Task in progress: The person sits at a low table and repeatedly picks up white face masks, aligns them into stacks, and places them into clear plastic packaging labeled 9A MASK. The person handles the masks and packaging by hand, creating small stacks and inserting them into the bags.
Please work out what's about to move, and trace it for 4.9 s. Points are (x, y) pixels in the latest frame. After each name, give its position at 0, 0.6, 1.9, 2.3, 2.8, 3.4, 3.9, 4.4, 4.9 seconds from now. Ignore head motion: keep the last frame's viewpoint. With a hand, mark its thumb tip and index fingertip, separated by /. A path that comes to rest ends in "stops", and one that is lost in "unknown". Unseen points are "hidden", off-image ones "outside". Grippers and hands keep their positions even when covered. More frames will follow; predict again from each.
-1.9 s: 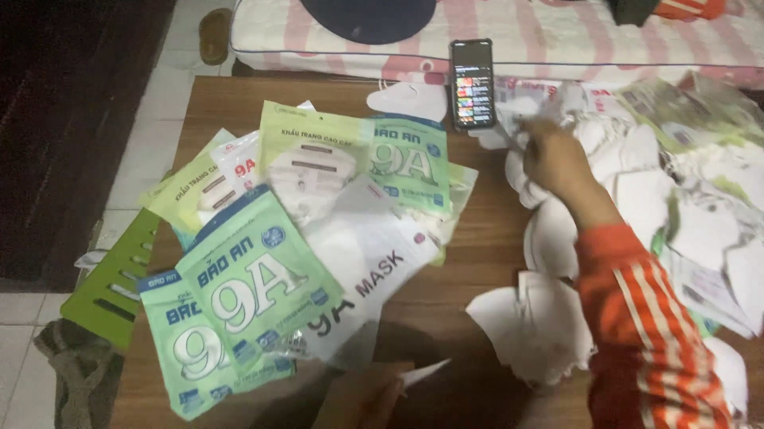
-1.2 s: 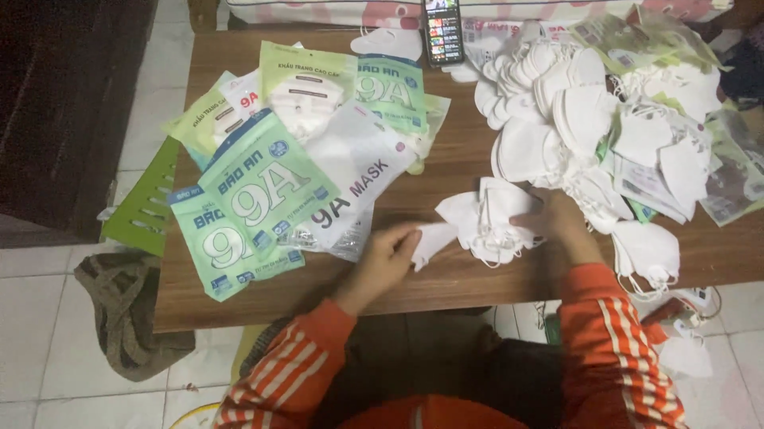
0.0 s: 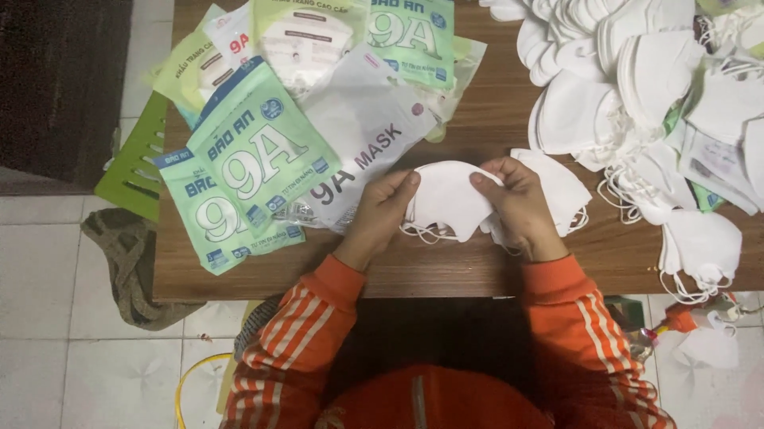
stack of white face masks: (439, 200) (437, 197) (441, 213) (442, 215) (442, 204) (435, 199) (445, 216) (441, 204) (440, 203)
white folded face mask: (554, 187) (535, 187) (461, 214) (453, 215) (449, 202) hidden hidden hidden hidden
white folded face mask: hidden hidden (548, 180) (548, 180) (529, 180) (516, 201) (460, 215) (449, 202) (447, 201)
white folded face mask: hidden hidden hidden hidden hidden hidden (539, 177) (526, 184) (523, 181)
left hand: (413, 175)/(426, 173) (411, 176)/(422, 175) (422, 185)/(432, 181) (427, 192)/(434, 184) (421, 186)/(427, 175) (413, 183)/(420, 172) (433, 195)/(438, 183) (417, 189)/(422, 177) (416, 189)/(421, 177)
right hand: (473, 177)/(478, 174) (536, 188)/(544, 163) (462, 192)/(465, 190) (451, 197)/(454, 194) (531, 180)/(535, 154) (522, 187)/(527, 176) (453, 203)/(457, 196) (525, 175)/(533, 152) (533, 168)/(543, 153)

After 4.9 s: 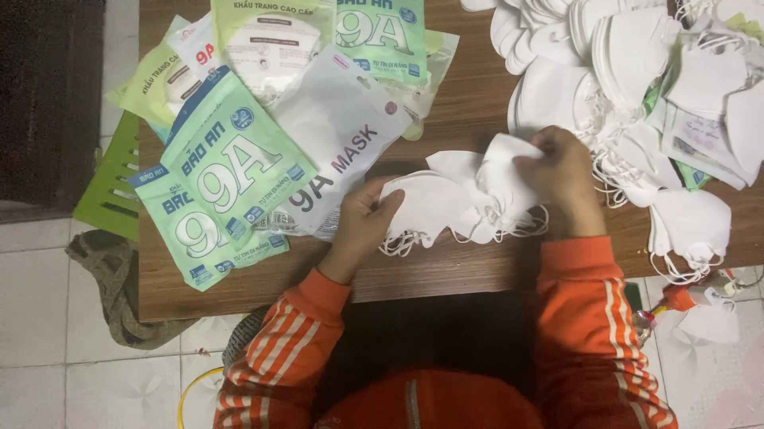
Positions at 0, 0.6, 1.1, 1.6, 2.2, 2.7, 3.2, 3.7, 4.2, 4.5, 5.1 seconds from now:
stack of white face masks: (424, 205) (415, 194) (419, 215) (427, 218) (420, 207) (420, 205) (421, 208) (414, 207) (415, 210) (424, 221) (423, 214)
white folded face mask: (509, 176) (492, 189) (446, 218) (437, 219) (423, 207) (422, 205) (423, 208) (415, 207) (416, 210) hidden hidden
white folded face mask: hidden hidden (516, 183) (516, 183) (495, 192) (499, 182) (496, 184) (473, 216) (476, 234) (436, 226) (426, 215)
white folded face mask: hidden hidden hidden hidden hidden hidden hidden (503, 164) (503, 164) (503, 164) (493, 178)
left hand: (399, 192)/(403, 180) (391, 183)/(396, 171) (404, 191)/(411, 181) (411, 197)/(417, 185) (396, 196)/(412, 193) (401, 198)/(409, 187) (403, 196)/(410, 188) (405, 192)/(412, 188) (402, 192)/(411, 196) (412, 201)/(412, 206) (399, 192)/(405, 194)
right hand: (518, 163)/(528, 147) (518, 160)/(516, 151) (452, 188)/(450, 183) (444, 190)/(441, 185) (492, 188)/(508, 159) (520, 165)/(524, 153) (508, 180)/(514, 162) (474, 199)/(476, 186) (467, 211)/(470, 193) (431, 208)/(434, 197) (508, 173)/(519, 153)

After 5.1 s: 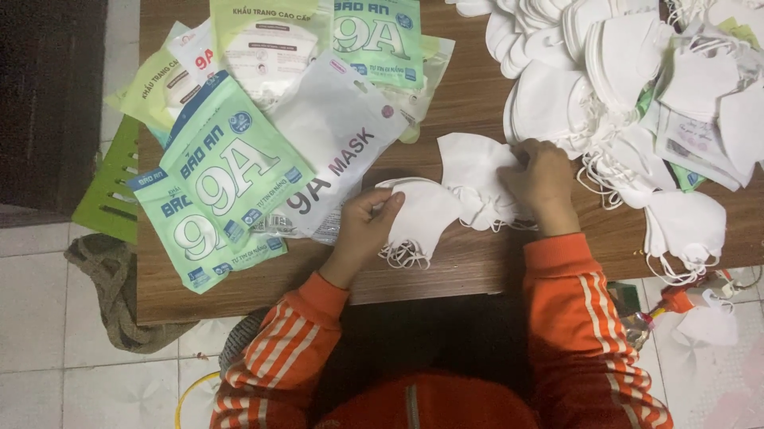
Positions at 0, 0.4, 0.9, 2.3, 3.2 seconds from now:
white folded face mask: (491, 179) (480, 164) (462, 213) (419, 219) hidden
white folded face mask: hidden hidden (487, 178) (491, 186) (436, 178)
left hand: (397, 193)/(403, 195) (395, 191)/(402, 193) (395, 192)/(404, 194) (399, 199)/(405, 198) (384, 185)/(394, 181)
right hand: (506, 174)/(517, 155) (517, 154)/(514, 135) (487, 193)/(484, 183) (505, 176)/(521, 143) (464, 164)/(471, 163)

